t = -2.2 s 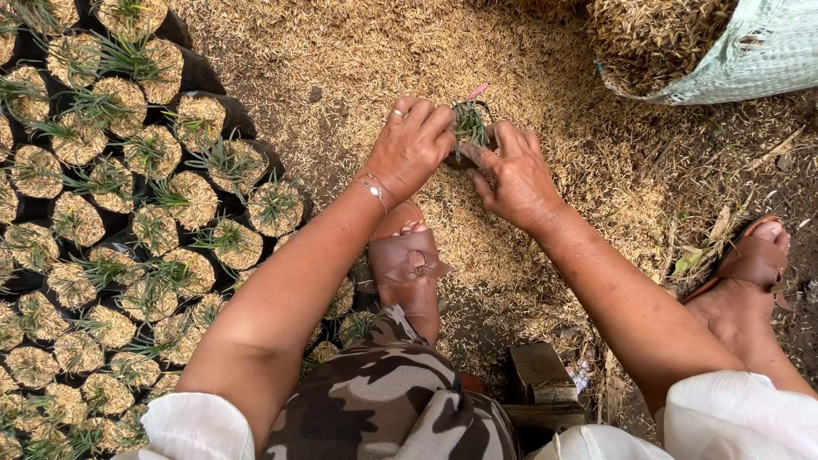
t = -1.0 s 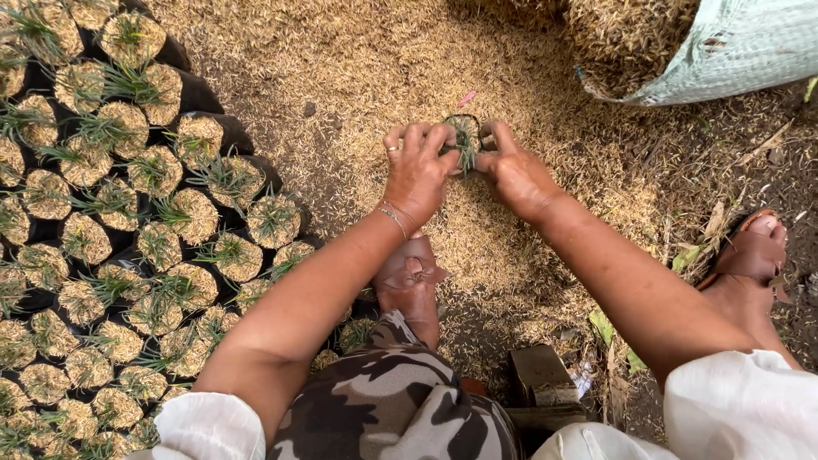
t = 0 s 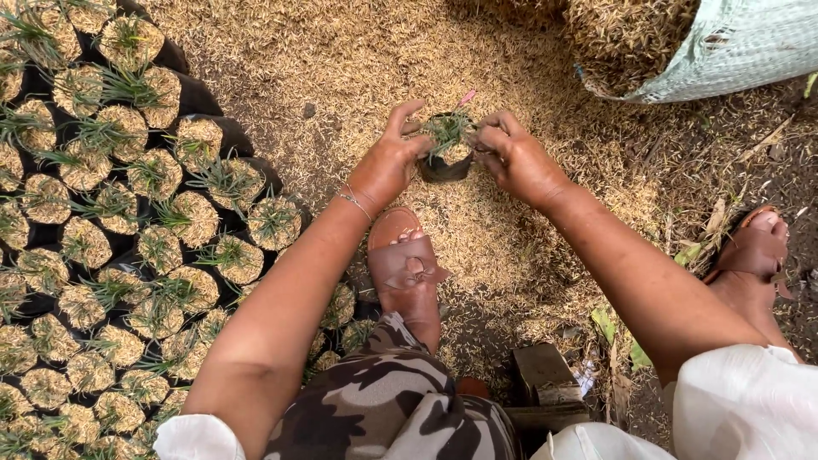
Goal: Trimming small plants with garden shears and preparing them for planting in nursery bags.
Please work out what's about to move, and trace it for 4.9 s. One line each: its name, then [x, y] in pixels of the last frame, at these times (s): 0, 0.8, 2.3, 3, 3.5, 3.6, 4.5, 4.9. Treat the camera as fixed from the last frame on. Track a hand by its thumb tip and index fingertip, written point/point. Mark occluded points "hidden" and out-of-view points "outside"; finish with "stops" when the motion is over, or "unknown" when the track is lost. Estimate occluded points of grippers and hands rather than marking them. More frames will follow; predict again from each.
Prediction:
black nursery bag with seedling: [446, 146] [458, 155] [453, 149] [456, 156] [453, 154] [454, 156] [446, 150] [379, 130]
left hand: [419, 154]/[434, 152] [450, 180]/[448, 186] [450, 180]/[448, 187] [447, 166]/[470, 138] [450, 154]/[457, 142] [448, 148]/[453, 141] [432, 170]/[420, 146] [369, 124]/[360, 104]
right hand: [484, 160]/[474, 151] [463, 165]/[465, 146] [476, 158]/[463, 147] [460, 206]/[471, 175] [485, 225]/[474, 208] [477, 202]/[473, 187] [478, 160]/[479, 151] [427, 138]/[424, 138]

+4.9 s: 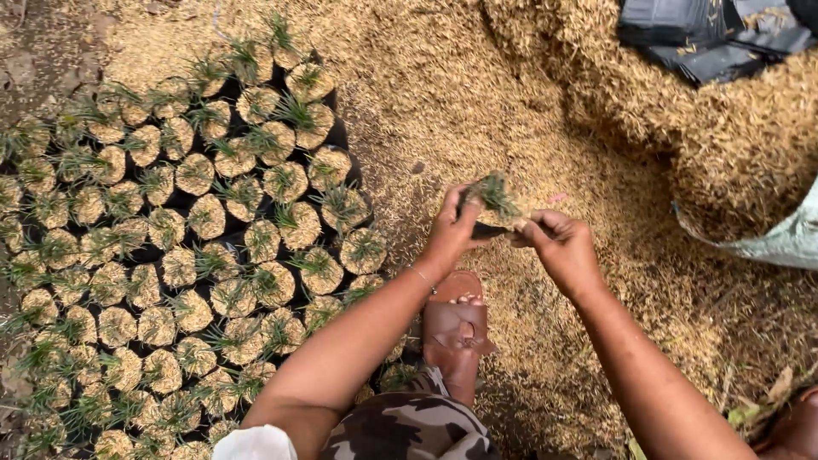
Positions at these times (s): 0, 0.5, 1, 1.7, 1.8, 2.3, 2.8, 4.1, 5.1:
black nursery bag with seedling: [492, 210] [380, 122] [359, 107] stops
left hand: [480, 201]/[474, 182] [359, 118]/[348, 121] [343, 114]/[339, 122] [447, 181]/[421, 173] [479, 197]/[450, 188] [475, 196]/[484, 199] [466, 198]/[483, 204] [541, 300]/[553, 289] [546, 321]/[555, 319]
right hand: [523, 226]/[520, 224] [475, 244]/[469, 240] [443, 260]/[417, 242] [572, 248]/[560, 211] [533, 303]/[514, 268] [559, 231]/[555, 198] [466, 282]/[444, 259] [600, 316]/[603, 292] [727, 371]/[774, 380]

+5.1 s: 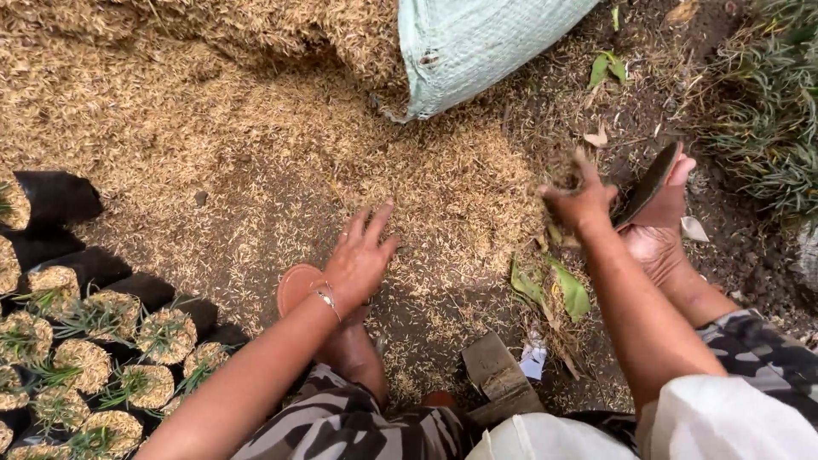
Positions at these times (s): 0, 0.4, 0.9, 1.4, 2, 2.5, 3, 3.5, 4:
yellow-handled garden shears: hidden [547, 226] [557, 224] [618, 203] [601, 154] stops
bunch of broad green leaves: [552, 286] [552, 286] [552, 286] [552, 286] [552, 286] [561, 279] [670, 51] [669, 37] [595, 48]
long dry tan leaf strip: [559, 330] [559, 330] [559, 330] [559, 330] [559, 330] [556, 348] [561, 158] [544, 159] [541, 174]
small dark twig: hidden hidden [401, 248] [409, 262] [407, 270] [415, 279] [412, 275] [410, 261] [403, 265]
left hand: [378, 264]/[387, 254] [369, 277]/[381, 270] [389, 258]/[390, 254] [403, 270]/[405, 260] [402, 278]/[404, 268] [409, 294]/[411, 288] [411, 283]/[407, 288] [411, 275]/[409, 281] [402, 281]/[401, 272]
right hand: [548, 184]/[583, 164] [602, 92]/[642, 52] [556, 247]/[554, 217] [641, 213]/[622, 185] [593, 213]/[590, 195] [555, 292]/[554, 268] [646, 85]/[649, 75] [672, 63]/[671, 26] [548, 186]/[540, 146]

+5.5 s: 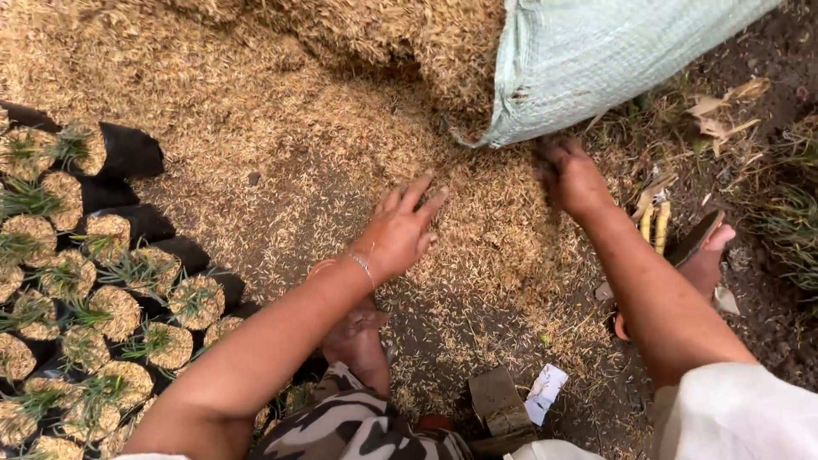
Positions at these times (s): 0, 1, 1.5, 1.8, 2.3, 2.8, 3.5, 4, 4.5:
low wooden stool: [500, 411] [500, 411] [500, 411] [500, 411] [502, 405] [536, 393] [556, 384] [569, 396] [569, 396]
right hand: [539, 177]/[537, 153] [466, 223]/[440, 212] [435, 179]/[432, 183] [623, 171]/[651, 144] [501, 381]/[515, 394] [536, 384]/[543, 405] [553, 356]/[560, 388] [554, 291]/[573, 292] [585, 247]/[571, 259]

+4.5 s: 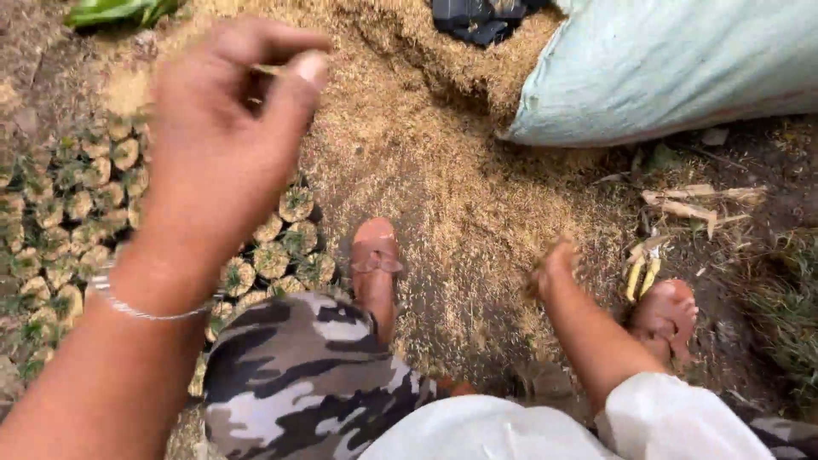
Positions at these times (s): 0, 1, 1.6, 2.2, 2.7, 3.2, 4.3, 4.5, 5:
flat empty black nursery bag: hidden [515, 34] [501, 86] [455, 257] [455, 257] [455, 257] [455, 257] [455, 257] [462, 250]
left hand: [317, 75]/[333, 61] outside [506, 57]/[499, 56] outside unknown
right hand: [571, 239]/[565, 263] [545, 203]/[549, 188] [531, 204]/[538, 201] [529, 210]/[543, 197] unknown

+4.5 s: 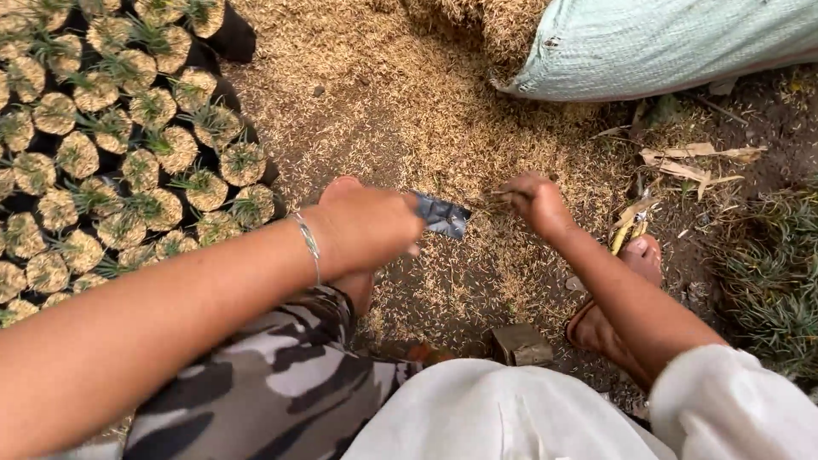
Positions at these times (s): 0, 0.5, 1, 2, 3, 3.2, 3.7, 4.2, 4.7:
flat empty black nursery bag: [441, 216] [443, 208] [437, 216] [366, 205] [395, 184] [401, 184] [394, 191] [400, 188] [402, 194]
left hand: [411, 259]/[404, 247] [417, 226]/[436, 198] [406, 222]/[417, 213] [370, 198]/[369, 194] [401, 170]/[395, 173] [404, 170]/[399, 175] [399, 176]/[392, 178] stops
right hand: [509, 199]/[507, 194] [642, 143]/[658, 102] [503, 218]/[497, 213] [434, 188]/[427, 180] [553, 158]/[550, 150] [581, 144]/[580, 130] [659, 125]/[679, 102] [530, 157]/[538, 142] [575, 162]/[580, 136]

